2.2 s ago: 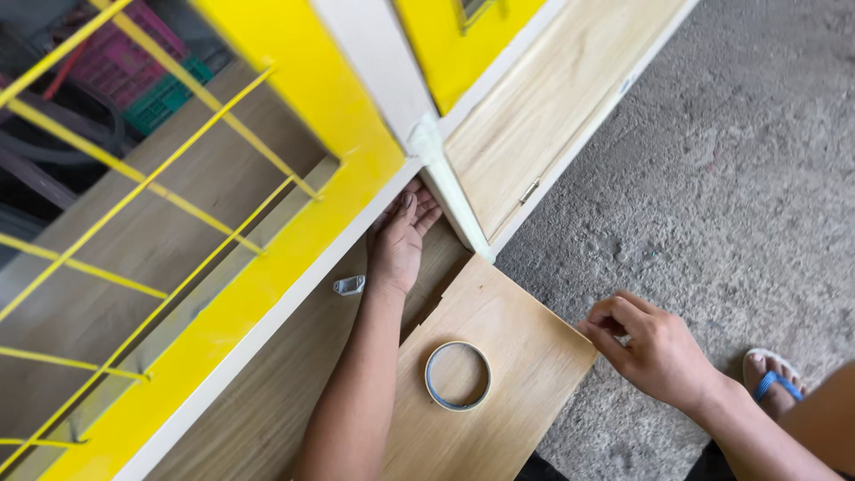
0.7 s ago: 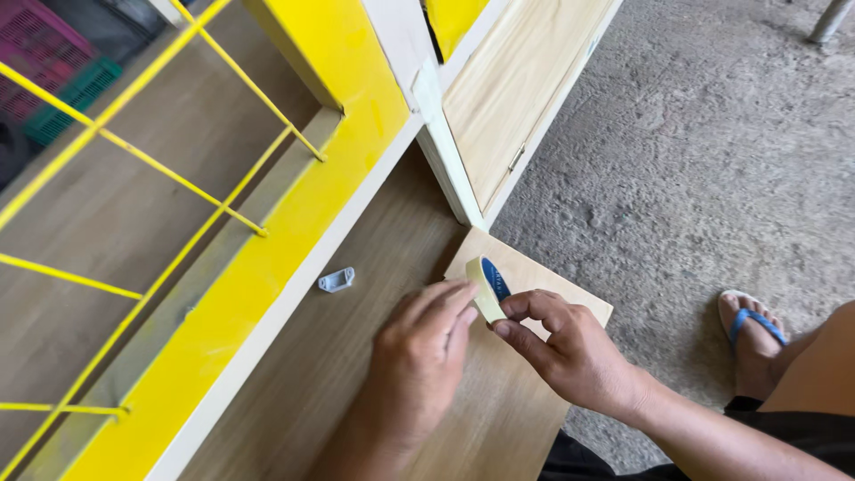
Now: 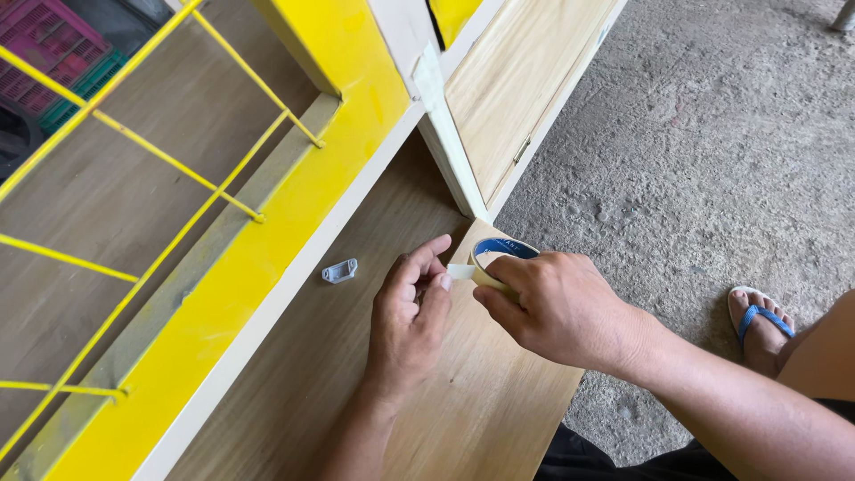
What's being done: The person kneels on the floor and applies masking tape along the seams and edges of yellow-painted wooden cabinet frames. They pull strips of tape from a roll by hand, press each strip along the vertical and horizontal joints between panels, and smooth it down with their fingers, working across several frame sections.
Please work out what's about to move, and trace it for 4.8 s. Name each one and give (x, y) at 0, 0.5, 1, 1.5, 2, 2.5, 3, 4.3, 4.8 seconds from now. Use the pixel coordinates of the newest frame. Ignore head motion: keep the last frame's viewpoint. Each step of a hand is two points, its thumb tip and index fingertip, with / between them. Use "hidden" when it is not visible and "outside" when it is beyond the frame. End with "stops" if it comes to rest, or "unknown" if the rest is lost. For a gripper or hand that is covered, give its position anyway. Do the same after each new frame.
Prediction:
masking tape roll: (505, 263) (455, 372) (482, 342) stops
short strip of masking tape: (460, 271) (439, 255) (420, 240) (390, 207) (431, 232) (422, 187) (436, 154) hidden hidden
left hand: (447, 276)/(448, 240) (387, 200)/(390, 205) (374, 237)/(413, 226) (363, 223)/(391, 201) (409, 239)/(427, 220) (415, 192)/(419, 191) (434, 155)/(430, 154) (429, 160)/(426, 142) (401, 170)/(397, 143)
right hand: (482, 295)/(502, 294) (447, 423)/(459, 409) (457, 264)/(460, 242) (450, 227)/(447, 220) (439, 238)/(442, 250) (465, 227)/(466, 208) (479, 251)/(474, 231) (594, 262)/(580, 238) (619, 276)/(601, 250)

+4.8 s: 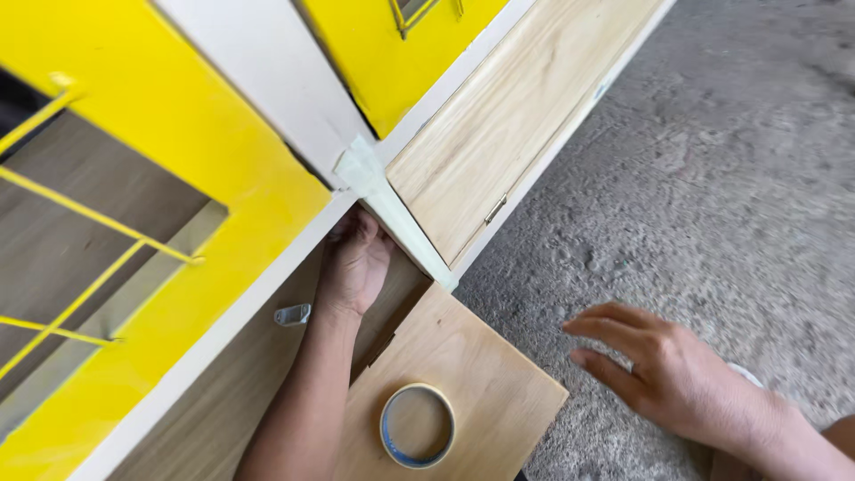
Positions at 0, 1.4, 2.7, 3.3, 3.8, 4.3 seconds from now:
masking tape roll: (417, 425) (417, 425) (417, 425) (417, 425) (401, 433) (404, 477)
pale wooden hinged cabinet door: (514, 120) (514, 120) (645, 125) (591, 159) (588, 161) (510, 245)
left hand: (361, 222)/(365, 189) (339, 238)/(306, 239) outside (396, 463)/(386, 456) (415, 459)/(405, 451) (450, 455)/(438, 450)
right hand: (576, 366)/(564, 331) (604, 71)/(601, 71) (645, 182)/(618, 188) (605, 210)/(591, 216) (598, 225)/(556, 230) (472, 287)/(462, 297)

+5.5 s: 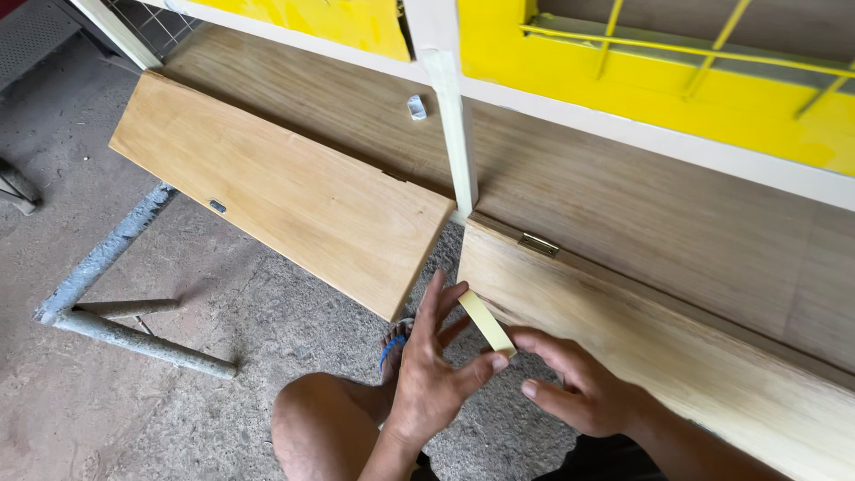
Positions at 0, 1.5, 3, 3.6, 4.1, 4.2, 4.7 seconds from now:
masking tape roll: (486, 325) (539, 358) (617, 318) (606, 311) (607, 336) (577, 411) (828, 280)
short strip of masking tape: hidden hidden (555, 323) (558, 331) (529, 322) (523, 320) (495, 311)
left hand: (495, 361)/(431, 276) (514, 390)/(532, 356) (532, 328)/(518, 290) (550, 327)/(551, 318) (545, 334)/(546, 339) (504, 304)/(506, 311) (478, 285)/(493, 290)
right hand: (514, 372)/(497, 347) (553, 396)/(532, 367) (577, 342)/(592, 336) (578, 352)/(590, 343) (560, 390)/(578, 400) (572, 428)/(582, 440) (623, 309)/(614, 282)

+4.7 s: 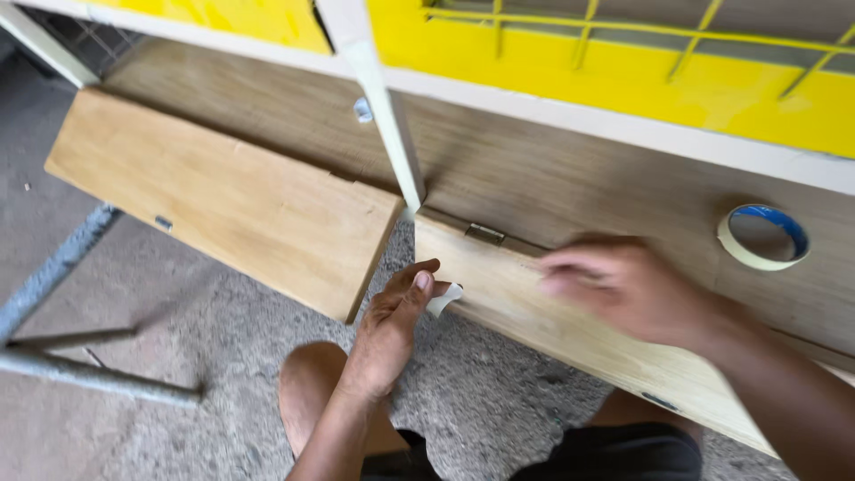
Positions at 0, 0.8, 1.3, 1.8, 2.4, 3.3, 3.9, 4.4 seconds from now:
short strip of masking tape: (444, 299) (436, 203) (425, 209) (426, 212) stops
left hand: (423, 273)/(443, 280) (421, 209)/(404, 221) (413, 214)/(406, 215) (413, 220)/(407, 223) (413, 217)/(405, 228) (414, 218)/(406, 231) (417, 213)/(407, 228) (410, 225)/(396, 224)
right hand: (564, 286)/(557, 262) (450, 210)/(458, 211) (436, 206)/(443, 203) (439, 208)/(440, 206) (440, 204)/(437, 208) (448, 197)/(437, 203) (436, 211)/(431, 212) (442, 213)/(449, 204)

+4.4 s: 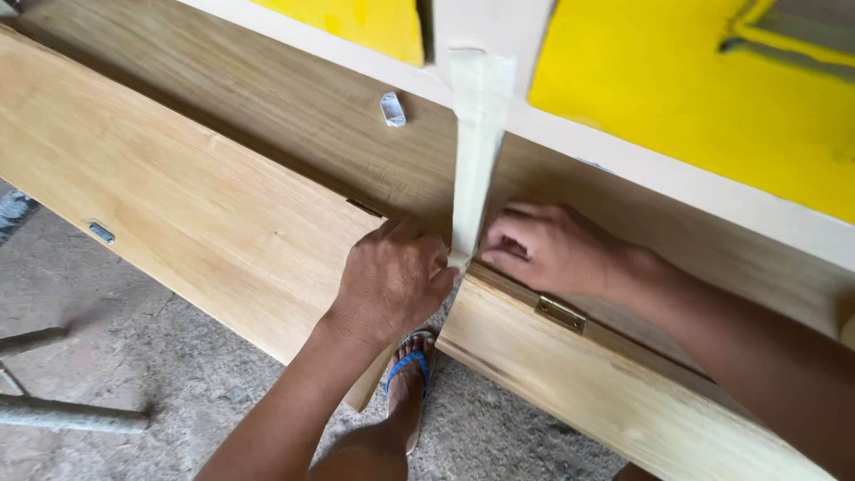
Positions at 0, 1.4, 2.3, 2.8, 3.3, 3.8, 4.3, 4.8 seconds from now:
masking tape roll: (848, 330) (848, 330) (848, 330) (808, 329) (714, 427) (718, 451) (700, 454) (737, 464)
left hand: (445, 272)/(427, 271) (456, 256)/(443, 231) (418, 244)/(419, 232) (554, 436)/(554, 420) (691, 455)/(701, 376) (673, 451)/(687, 419) (597, 411)/(624, 375) (607, 432)/(615, 381)
right hand: (484, 257)/(494, 246) (471, 243)/(468, 237) (773, 343)/(770, 314) (806, 392)/(799, 367) outside/(682, 459) outside/(668, 440) (647, 480)/(651, 452) (644, 469)/(647, 438)

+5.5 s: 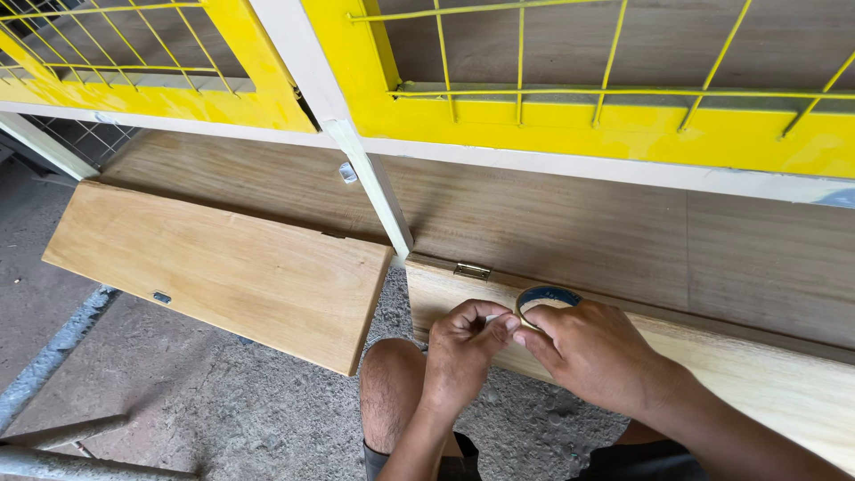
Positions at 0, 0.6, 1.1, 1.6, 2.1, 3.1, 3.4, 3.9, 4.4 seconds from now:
masking tape roll: (546, 309) (681, 253) stops
short strip of masking tape: (500, 321) (434, 271) (403, 243) (366, 176) (356, 171) (376, 179) (359, 182) (355, 171) (370, 166)
left hand: (506, 316)/(510, 314) (394, 261)/(433, 259) (381, 237)/(376, 226) (358, 187)/(356, 195) (354, 175)/(350, 187) (348, 188)/(342, 197) (345, 171)/(333, 179) (341, 169)/(331, 172) (357, 168)/(353, 169)
right hand: (515, 348)/(524, 340) (582, 292)/(577, 275) (416, 239)/(417, 240) (379, 174)/(373, 170) (370, 168)/(368, 160) (386, 171)/(380, 168) (370, 182)/(359, 170) (380, 176)/(370, 169) (384, 166)/(379, 150)

